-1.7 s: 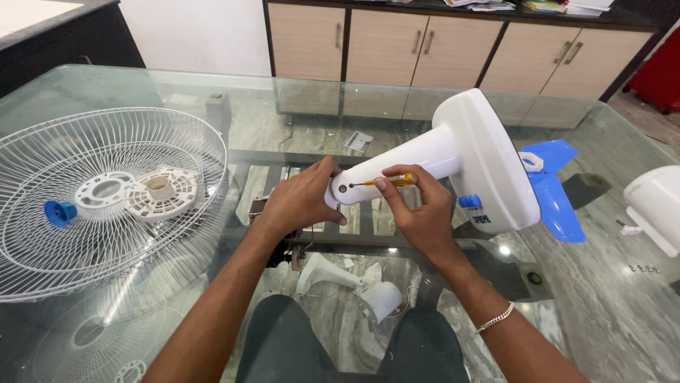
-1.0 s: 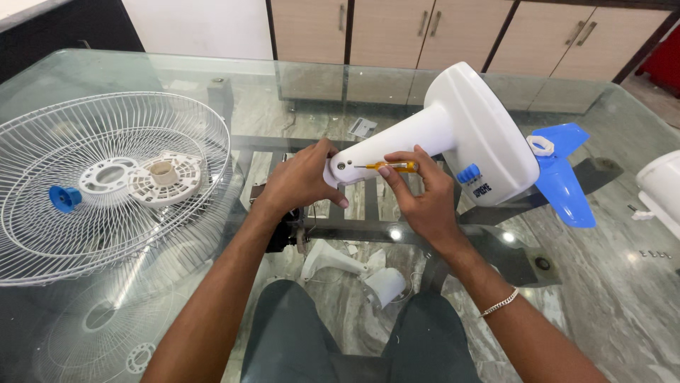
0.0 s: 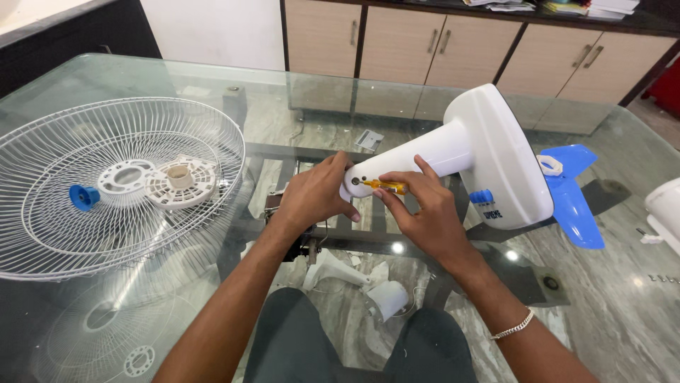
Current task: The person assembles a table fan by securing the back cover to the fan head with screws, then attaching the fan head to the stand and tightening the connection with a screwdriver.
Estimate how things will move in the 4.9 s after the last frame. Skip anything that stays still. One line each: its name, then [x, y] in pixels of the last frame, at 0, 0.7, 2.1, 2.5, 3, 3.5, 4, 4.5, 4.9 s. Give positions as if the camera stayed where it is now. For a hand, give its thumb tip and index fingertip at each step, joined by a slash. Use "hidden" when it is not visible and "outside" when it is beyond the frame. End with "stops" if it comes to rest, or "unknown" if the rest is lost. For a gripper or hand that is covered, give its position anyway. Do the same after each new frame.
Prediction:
yellow-handled screwdriver: [385, 185] [366, 180] [401, 179] [385, 183] [374, 182] [379, 179] [383, 176] [401, 174] [416, 158]
right hand: [379, 194]/[383, 179] [368, 186]/[372, 175] [390, 181]/[395, 171] [382, 191]/[385, 177] [369, 190]/[374, 182] [360, 176]/[358, 174] [367, 169]/[384, 203] [377, 172]/[386, 164] [402, 159]/[401, 153]

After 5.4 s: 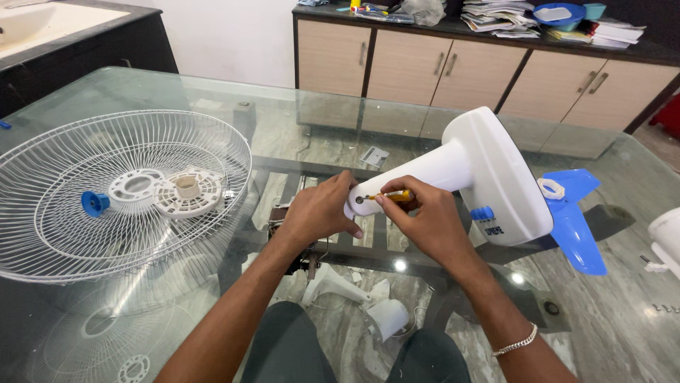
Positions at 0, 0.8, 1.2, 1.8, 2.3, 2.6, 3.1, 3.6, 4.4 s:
yellow-handled screwdriver: [392, 196] [370, 192] [380, 186] [396, 181] [399, 188] [390, 196] [389, 196] [387, 192] [372, 190]
right hand: [379, 199]/[384, 189] [361, 202]/[361, 191] [362, 185]/[385, 193] [383, 179]/[391, 178] [385, 194]/[392, 184] [379, 199]/[384, 188] [379, 205]/[381, 193] [378, 201]/[380, 189] [378, 197]/[378, 193]

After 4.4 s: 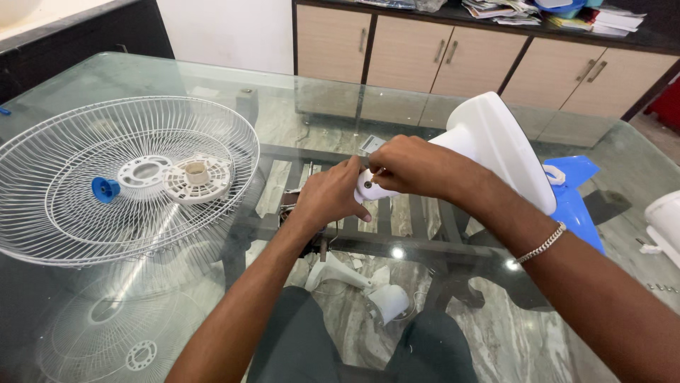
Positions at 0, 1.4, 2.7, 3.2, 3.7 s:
yellow-handled screwdriver: [377, 173] [414, 193] [383, 171] [404, 183] [430, 218]
white table fan stand with motor: [470, 151] [459, 157] [468, 153] [462, 155] [449, 152]
right hand: [383, 181]/[383, 177] [408, 198]/[417, 186] [369, 179]/[388, 173] [394, 175]/[408, 189] [425, 215]/[424, 217]

